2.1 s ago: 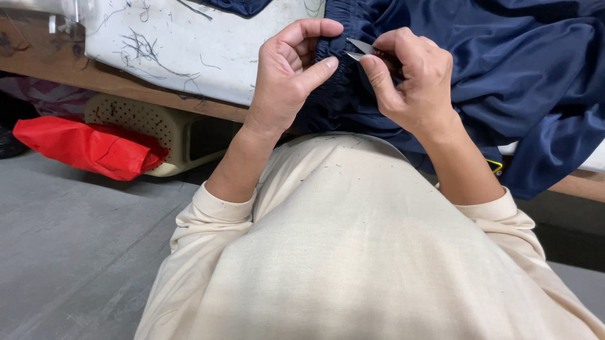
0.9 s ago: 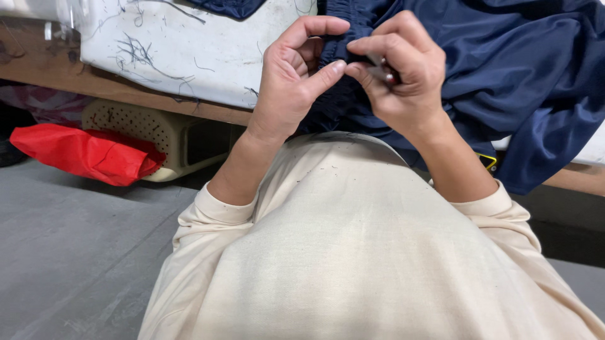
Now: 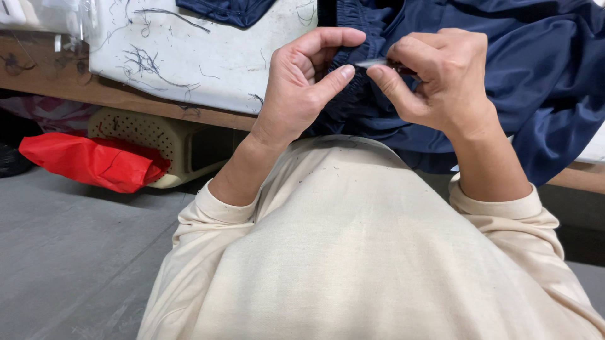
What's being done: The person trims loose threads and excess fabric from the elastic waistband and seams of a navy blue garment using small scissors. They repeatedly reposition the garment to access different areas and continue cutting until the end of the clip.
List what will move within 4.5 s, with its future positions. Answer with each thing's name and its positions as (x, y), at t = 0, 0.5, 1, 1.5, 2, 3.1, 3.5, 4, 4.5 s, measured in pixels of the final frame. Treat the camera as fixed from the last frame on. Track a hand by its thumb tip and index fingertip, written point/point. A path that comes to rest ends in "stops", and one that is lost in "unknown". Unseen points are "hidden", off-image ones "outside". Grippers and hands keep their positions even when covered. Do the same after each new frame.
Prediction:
navy blue pants with yellow piping: (496, 74) (472, 74) (484, 71) (487, 74) (501, 71) (497, 69) (419, 78) (489, 69) (421, 56)
small thread snips: (388, 65) (390, 70) (385, 77) (412, 69) (418, 55) (430, 33) (467, 0) (415, 63) (581, 21)
left hand: (351, 71)/(359, 38) (346, 72)/(356, 33) (357, 70)/(363, 31) (353, 63)/(357, 19) (353, 64)/outside (335, 63)/(335, 3) (343, 102)/(359, 81) (301, 92)/(347, 31) outside
right hand: (377, 70)/(400, 68) (369, 58)/(387, 67) (371, 58)/(379, 52) (386, 59)/(397, 62) (384, 53)/(392, 47) (398, 31)/(405, 34) outside/(438, 14) (392, 58)/(411, 38) (516, 53)/(528, 46)

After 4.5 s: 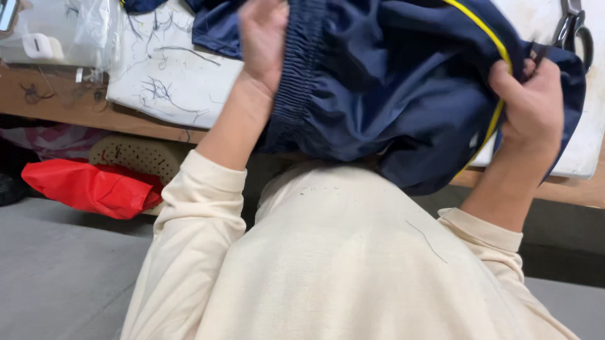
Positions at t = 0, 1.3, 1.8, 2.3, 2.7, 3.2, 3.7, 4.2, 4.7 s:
navy blue pants with yellow piping: (406, 85) (376, 103) (386, 73) (407, 13) (369, 97) (353, 98) (360, 94) (362, 83) (363, 83)
small thread snips: (536, 57) hidden hidden hidden (454, 116) (412, 115) (460, 75) (417, 84) (422, 68)
left hand: outside (263, 129)/(263, 106) unknown

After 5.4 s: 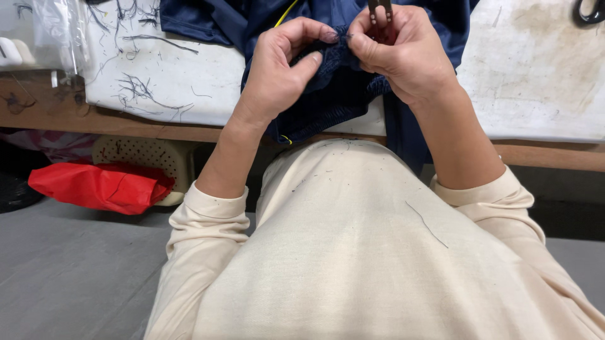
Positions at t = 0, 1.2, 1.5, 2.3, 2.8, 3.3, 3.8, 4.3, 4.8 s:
navy blue pants with yellow piping: (345, 66) (344, 46) (342, 47) (333, 55) (341, 60) (336, 50) (330, 54) (339, 38) (336, 40)
small thread snips: (380, 17) (349, 62) (346, 60) (354, 58) (386, 32) (367, 57) (355, 45) (349, 51) (344, 53)
left hand: (325, 57)/(333, 38) (318, 41)/(310, 54) (321, 44)/(314, 57) (323, 38)/(320, 52) (316, 27)/(316, 45) outside (312, 26)/(312, 35) (319, 29)/(317, 40) (305, 20)/(306, 26)
right hand: (351, 43)/(359, 45) (338, 63)/(357, 70) (337, 61)/(355, 63) (342, 61)/(367, 67) (354, 53)/(374, 38) (364, 50)/(360, 40) (345, 59)/(352, 36) (340, 48)/(353, 51) (338, 53)/(350, 54)

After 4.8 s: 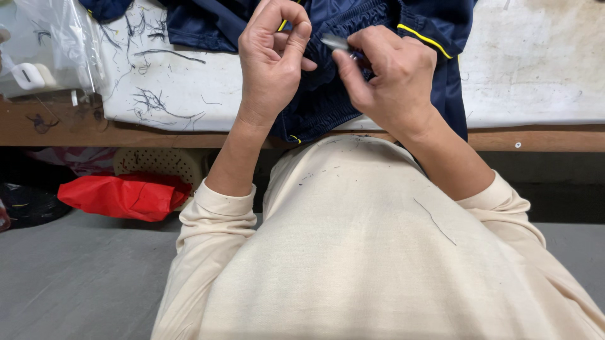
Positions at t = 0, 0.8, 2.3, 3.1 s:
navy blue pants with yellow piping: (340, 38) (340, 50) (350, 46) (366, 27)
small thread snips: (350, 50) (383, 13) outside (397, 58)
left hand: (308, 20)/(309, 26) (303, 22)/(307, 25) (344, 95)/(341, 30) (353, 76)/(368, 34)
right hand: (343, 51)/(356, 51) (351, 17)/(357, 3) (391, 8)/(386, 21) (376, 62)/(397, 54)

